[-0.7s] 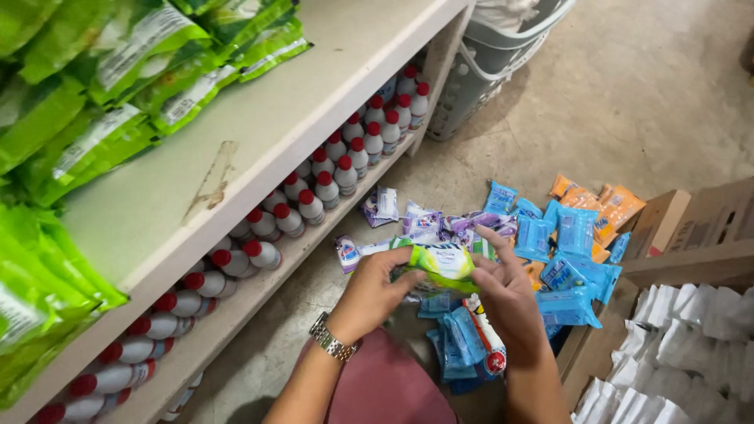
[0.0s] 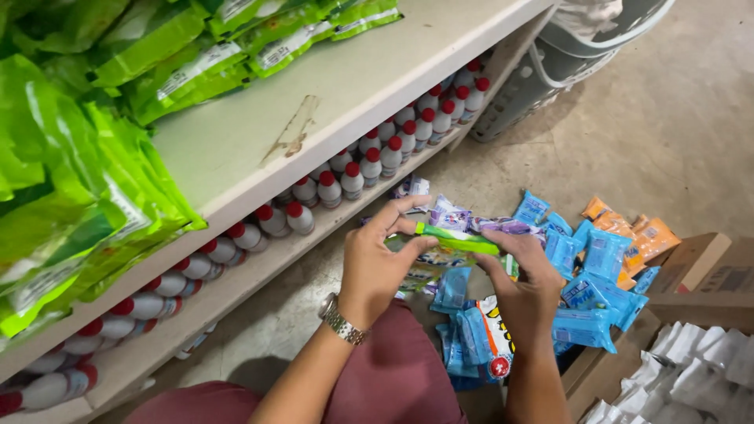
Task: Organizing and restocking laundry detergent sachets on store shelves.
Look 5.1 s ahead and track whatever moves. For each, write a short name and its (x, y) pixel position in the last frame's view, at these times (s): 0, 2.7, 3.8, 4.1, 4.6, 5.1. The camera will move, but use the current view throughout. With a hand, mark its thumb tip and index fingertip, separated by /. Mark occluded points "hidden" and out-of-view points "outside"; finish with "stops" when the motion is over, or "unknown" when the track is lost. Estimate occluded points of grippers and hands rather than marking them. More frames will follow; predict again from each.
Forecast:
green Surf detergent sachet strip: (454, 241) (288, 388) (273, 409) outside outside (319, 405)
right hand: (480, 255)/(493, 232) (433, 315)/(430, 312) (356, 367)/(373, 334) outside/(277, 392) outside/(276, 395) (419, 313)/(407, 273)

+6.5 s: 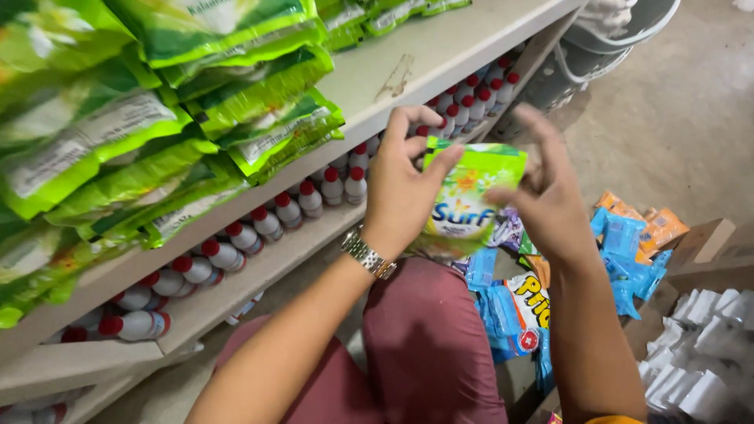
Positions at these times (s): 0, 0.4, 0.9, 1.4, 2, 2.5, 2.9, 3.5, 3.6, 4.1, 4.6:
green Surf detergent sachet strip: (469, 198) (469, 223) (431, 329) (424, 336) (423, 331) (429, 336) (427, 330) (425, 319) (426, 309) (492, 326) (436, 256)
left hand: (464, 156)/(439, 130) (463, 240)/(465, 186) (415, 383)/(438, 355) (390, 371)/(404, 330) (396, 375)/(411, 338) (387, 372)/(411, 332) (411, 384)/(434, 374) (419, 376)/(413, 321) (416, 371)/(410, 309) (479, 344)/(456, 299) (423, 263)/(411, 204)
right hand: (499, 185)/(523, 130) (487, 247)/(502, 218) (455, 374)/(459, 360) (462, 377)/(437, 328) (433, 391)/(436, 334) (465, 398)/(469, 371) (441, 355)/(446, 330) (476, 421)/(441, 325) (450, 389)/(442, 308) (496, 378)/(494, 296) (445, 264)/(457, 212)

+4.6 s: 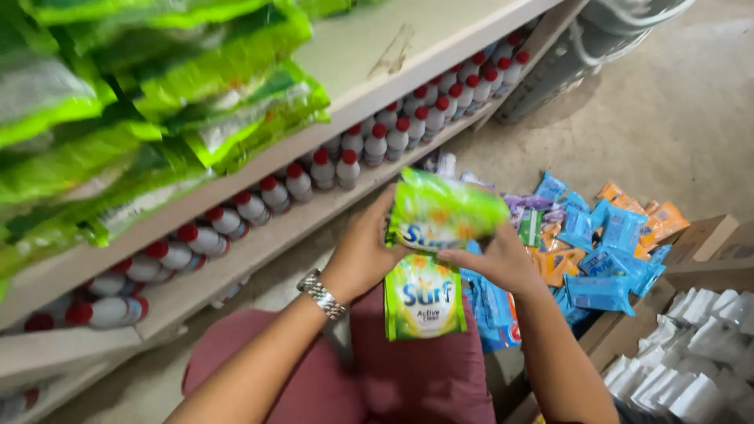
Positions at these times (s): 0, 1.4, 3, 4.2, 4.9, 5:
green Surf detergent sachet strip: (434, 245) (450, 240) outside outside outside outside
left hand: (418, 252)/(408, 188) (441, 236)/(396, 170) outside outside outside unknown
right hand: (443, 254)/(457, 199) (485, 205)/(440, 208) outside outside unknown

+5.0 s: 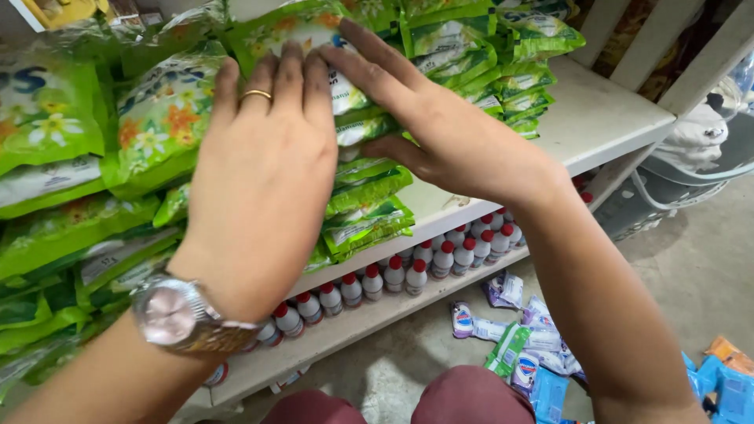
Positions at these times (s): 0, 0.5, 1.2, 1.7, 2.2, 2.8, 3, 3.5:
green Surf detergent sachet strip: hidden hidden hidden hidden hidden outside outside (636, 390)
left hand: (302, 126)/(302, 46) (443, 335)/(454, 309) (431, 357)/(426, 346) (436, 354)/(436, 341) (442, 371)/(441, 355) (451, 362)/(452, 346) (459, 359)/(460, 344) (503, 363)/(510, 339)
right hand: (364, 161)/(327, 49) (470, 264)/(459, 235) (474, 398)/(465, 389) outside outside/(603, 414) outside outside (640, 415)/(667, 417)

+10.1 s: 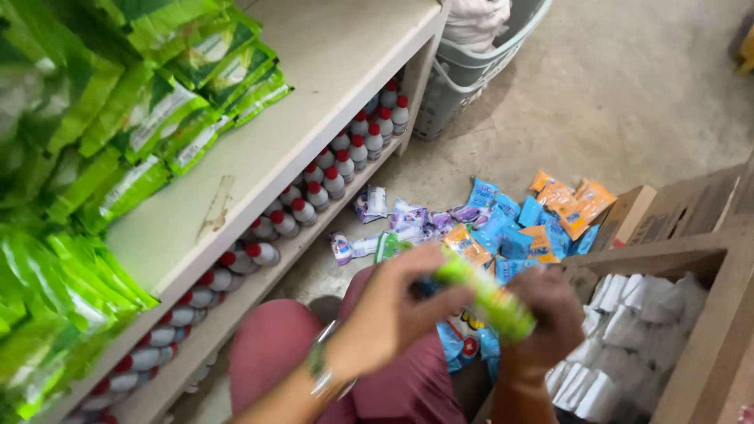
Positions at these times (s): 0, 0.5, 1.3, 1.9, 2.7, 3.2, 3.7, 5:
green Surf detergent sachet strip: (485, 294) (339, 350) (345, 344) (336, 347) (353, 341) (353, 352) (373, 351) (287, 391)
left hand: (458, 295)/(452, 286) (237, 384)/(237, 377) (226, 367)/(222, 364) (217, 368)/(209, 344) outside/(248, 411) (276, 406)/(262, 410) (279, 411)/(269, 400) outside
right hand: (488, 297)/(510, 299) (385, 328)/(386, 300) (446, 304)/(457, 304) (432, 311)/(429, 305) (443, 289)/(440, 282) (319, 337)/(308, 320) (247, 366)/(261, 348) outside/(152, 422)

